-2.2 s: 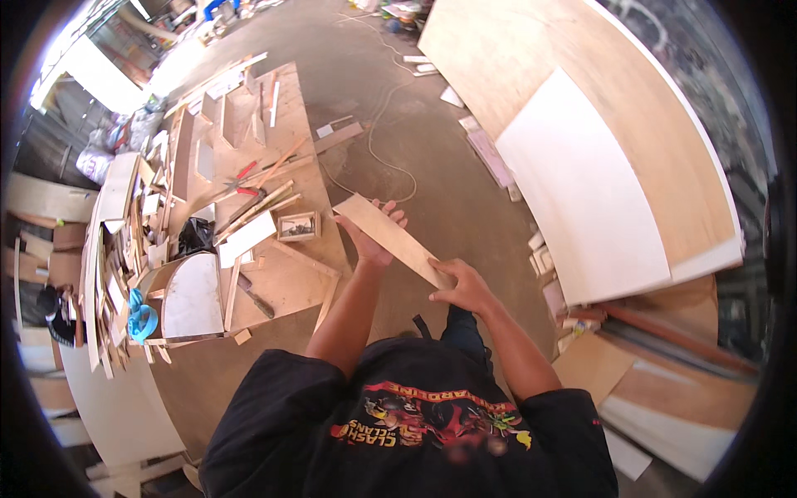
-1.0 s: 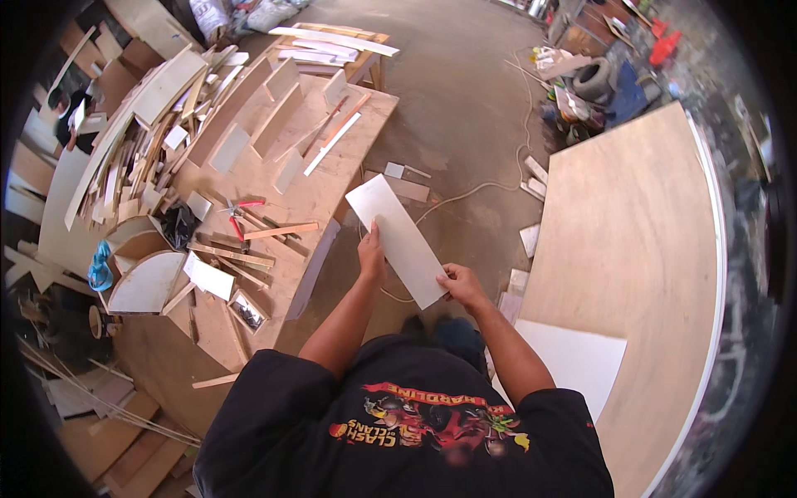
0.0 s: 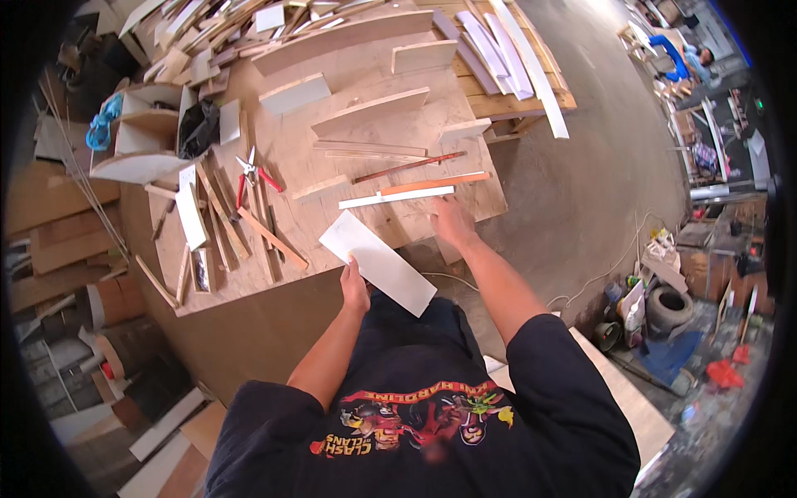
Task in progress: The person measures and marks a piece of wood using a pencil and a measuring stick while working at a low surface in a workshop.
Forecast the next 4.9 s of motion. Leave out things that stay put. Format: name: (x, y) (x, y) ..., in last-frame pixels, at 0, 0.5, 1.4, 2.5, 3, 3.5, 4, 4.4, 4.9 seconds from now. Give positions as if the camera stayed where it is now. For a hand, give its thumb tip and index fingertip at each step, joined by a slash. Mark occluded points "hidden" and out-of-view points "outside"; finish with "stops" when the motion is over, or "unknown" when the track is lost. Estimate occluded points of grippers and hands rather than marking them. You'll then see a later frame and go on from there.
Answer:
white rectangular plywood board: (379, 263) (382, 264) (413, 250) (425, 238) (427, 241) (435, 240) (420, 240) (415, 238) (426, 248)
thin white measuring strip: (433, 183) (432, 189) (412, 224) (438, 225) (437, 219) (436, 219) (426, 219) (410, 219) (412, 243)
left hand: (350, 256)/(362, 256) (351, 267)/(362, 262) (375, 254)/(383, 242) (384, 234)/(390, 225) (398, 240)/(403, 231) (377, 225)/(369, 210) (358, 231)/(353, 222) (349, 250)/(342, 240) (378, 289)/(377, 283)
right hand: (432, 218)/(435, 204) (430, 193)/(429, 188) (412, 221)/(414, 219) (423, 208)/(433, 206) (431, 211)/(434, 212) (429, 215)/(434, 215) (435, 217)/(433, 211) (459, 191)/(461, 187) (422, 190)/(422, 183)

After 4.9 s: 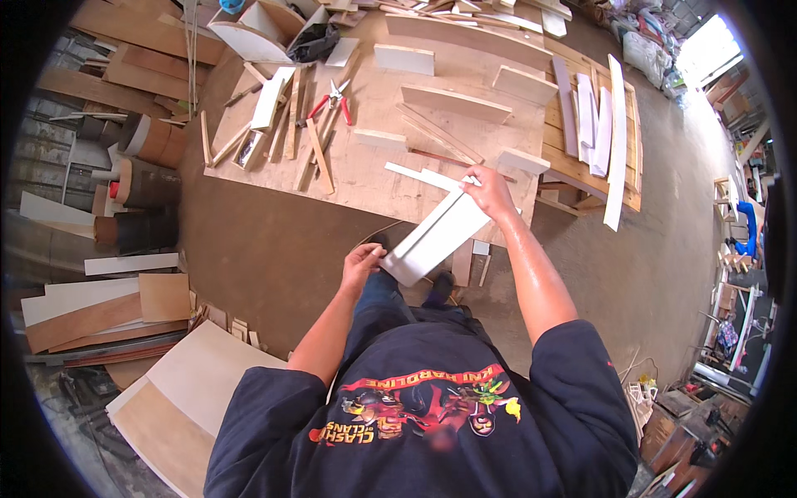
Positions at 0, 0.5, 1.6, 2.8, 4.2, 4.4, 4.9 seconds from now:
white rectangular plywood board: (437, 237) (377, 224) (325, 180) (339, 164) (333, 167) stops
thin white measuring strip: (428, 223) (363, 224) (313, 181) (324, 169) (323, 184) (322, 187) (319, 180)
orange-brown wooden strip: (320, 157) (320, 157) (293, 126) (291, 130) (286, 124) stops
left hand: (378, 247)/(380, 244) (340, 169)/(316, 154) (307, 154)/(306, 152) (323, 152)/(315, 149) (322, 166)/(314, 149) (320, 163)/(316, 147) (319, 154)/(316, 138)
right hand: (462, 184)/(465, 180) (369, 194)/(372, 189) (314, 150)/(316, 145) (335, 211)/(338, 192) (347, 195)/(348, 182) (345, 195)/(347, 183) (334, 197)/(338, 176)

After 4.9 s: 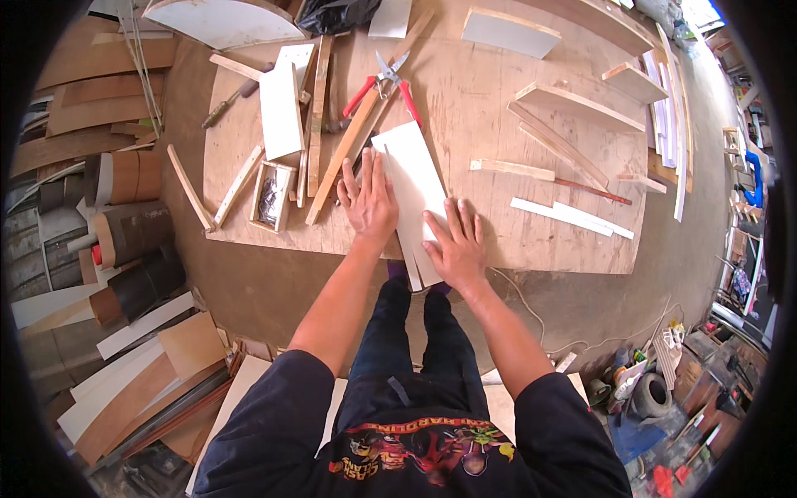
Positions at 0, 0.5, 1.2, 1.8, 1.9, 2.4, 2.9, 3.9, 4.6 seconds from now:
right hand: (426, 243)/(427, 213) (414, 260)/(420, 227) (420, 291)/(419, 270) (431, 286)/(444, 247) (429, 288)/(441, 248) (419, 292)/(417, 265) (419, 292)/(418, 266) (422, 291)/(423, 267) (382, 154)/(379, 148)

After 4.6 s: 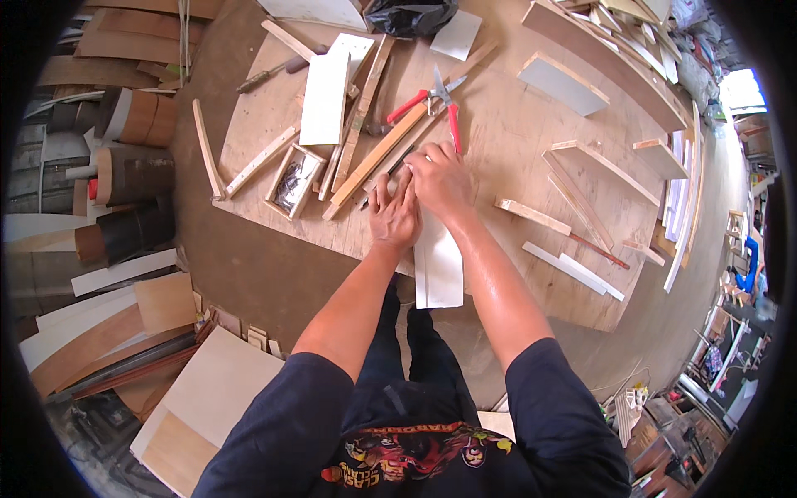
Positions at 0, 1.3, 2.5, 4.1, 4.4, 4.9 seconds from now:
dark green pencil: (372, 195) hidden (429, 179) (447, 206) (445, 194) (440, 190)
right hand: (414, 168)/(414, 161) (364, 198)/(364, 199) (435, 135)/(433, 124) (430, 180)/(434, 176) (429, 178)/(430, 172) (425, 173)/(427, 170)

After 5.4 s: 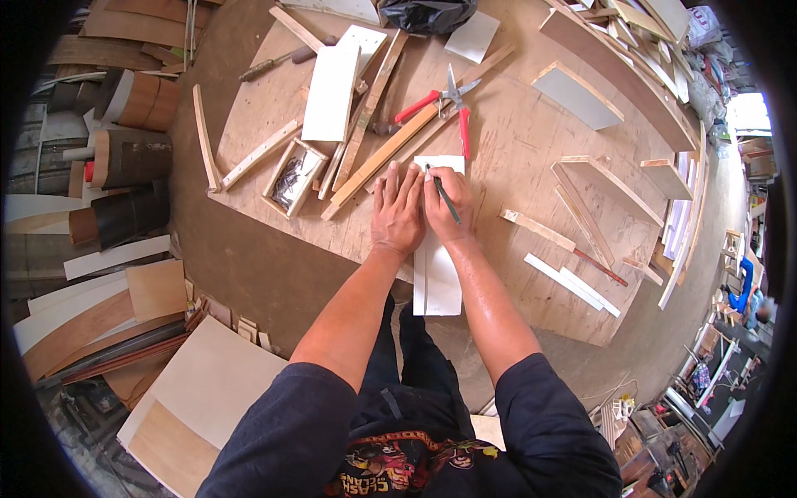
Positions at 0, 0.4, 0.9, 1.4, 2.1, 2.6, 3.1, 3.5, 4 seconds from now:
dark green pencil: (445, 195) (441, 198) (441, 222) (440, 254) (436, 307) (435, 328) (434, 342) (436, 340) (417, 273)
right hand: (430, 177)/(433, 174) (428, 182)/(430, 182) (429, 205)/(431, 206) (430, 237)/(432, 238) (429, 292)/(431, 291) (428, 314)/(430, 312) (429, 328)/(429, 329) (435, 332)/(441, 332) (412, 286)/(430, 286)

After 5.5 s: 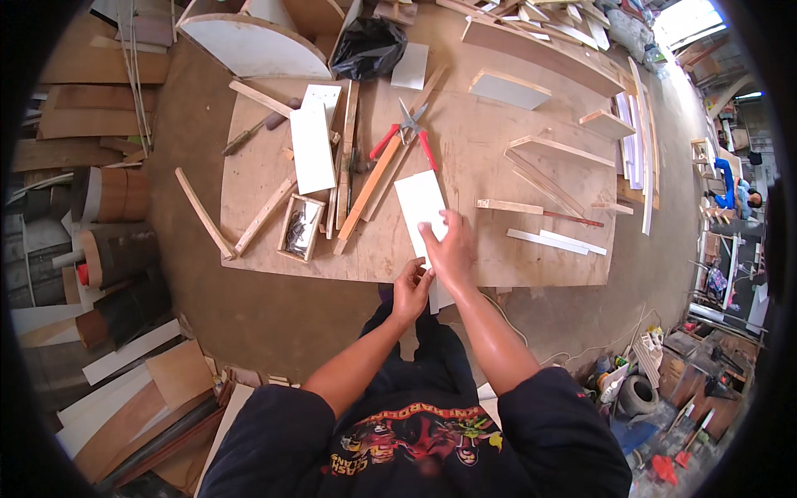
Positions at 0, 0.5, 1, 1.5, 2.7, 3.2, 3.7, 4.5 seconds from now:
white rectangular plywood board: (430, 237) (430, 237) (411, 240) (419, 249) (533, 290) (520, 308) stops
thin white measuring strip: (421, 243) (538, 223) (555, 204) (571, 209) (571, 209) (559, 201) (570, 235) (572, 242)
left hand: (433, 272)/(429, 263) (451, 268)/(444, 255) (427, 250)/(391, 240) (413, 245)/(412, 249) (542, 265)/(529, 263) (516, 280)/(514, 286) (521, 279)/(520, 288) (515, 282)/(516, 290)
right hand: (431, 219)/(446, 217) (542, 238)/(543, 231) (555, 204)/(557, 198) (554, 250)/(559, 243) (563, 263)/(557, 267) (557, 234)/(564, 222) (581, 250)/(582, 245) (577, 252)/(581, 245)

